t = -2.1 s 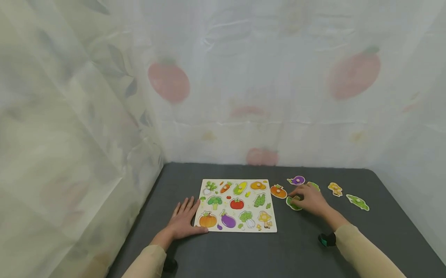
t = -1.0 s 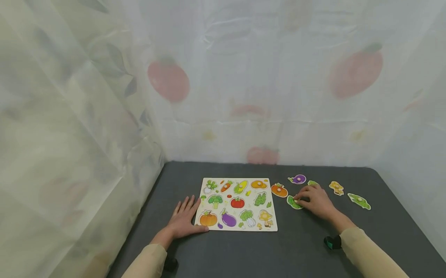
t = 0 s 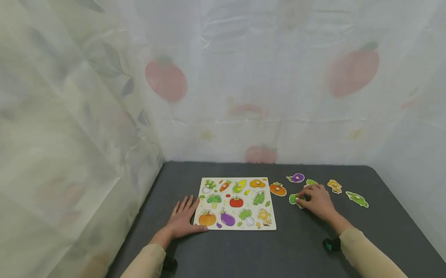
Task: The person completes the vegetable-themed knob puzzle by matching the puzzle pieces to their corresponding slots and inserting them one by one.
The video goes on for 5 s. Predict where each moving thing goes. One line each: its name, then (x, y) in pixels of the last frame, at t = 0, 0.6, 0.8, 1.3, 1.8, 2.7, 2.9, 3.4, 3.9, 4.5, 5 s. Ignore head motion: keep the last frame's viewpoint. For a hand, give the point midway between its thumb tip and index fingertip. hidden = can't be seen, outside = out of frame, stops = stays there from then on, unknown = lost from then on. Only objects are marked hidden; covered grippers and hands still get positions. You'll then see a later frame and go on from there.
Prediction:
green broccoli puzzle piece: (296, 200) (296, 200) (296, 200) (294, 199) (274, 193) (226, 199) (220, 199) (214, 199) stops
right hand: (293, 201) (293, 201) (293, 201) (292, 200) (270, 194) (222, 200) (216, 201) (210, 201) stops

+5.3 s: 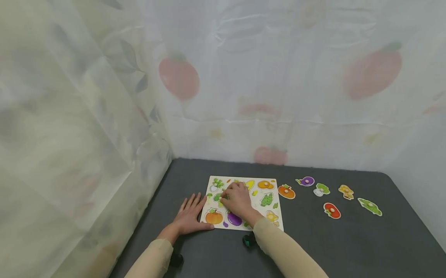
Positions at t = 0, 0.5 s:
right hand: (216, 200) (248, 183)

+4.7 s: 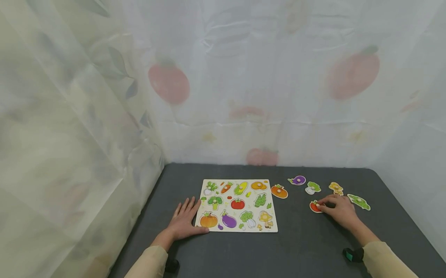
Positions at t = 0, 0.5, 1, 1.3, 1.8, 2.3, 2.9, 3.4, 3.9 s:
red tomato puzzle piece: (317, 207) (315, 206) (291, 199) (276, 199) (251, 202) (239, 203) stops
right hand: (314, 208) (312, 207) (288, 200) (273, 199) (247, 202) (236, 204) stops

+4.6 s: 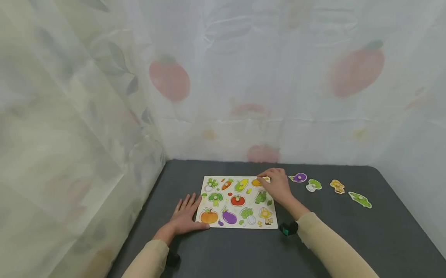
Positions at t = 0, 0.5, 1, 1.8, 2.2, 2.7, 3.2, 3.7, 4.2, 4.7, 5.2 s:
green pea pod puzzle piece: (360, 199) (360, 199) (360, 199) (360, 199) (357, 198) (356, 199) (357, 201) (356, 202) (353, 200) (320, 193) (291, 192)
right hand: (253, 180) (279, 185) (331, 191) (358, 196) (360, 197) (360, 200) (358, 201) (359, 201) (355, 199) (319, 194) (289, 193)

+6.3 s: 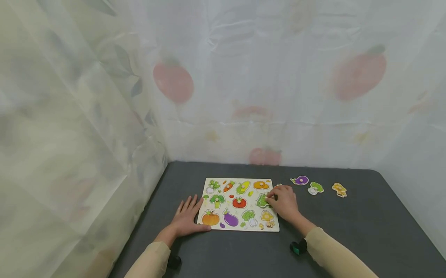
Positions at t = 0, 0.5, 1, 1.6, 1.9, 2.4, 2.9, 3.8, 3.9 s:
right hand: (262, 200) (260, 200) (259, 200) (259, 200) (259, 201) (259, 201) (268, 190) (278, 189) (278, 190)

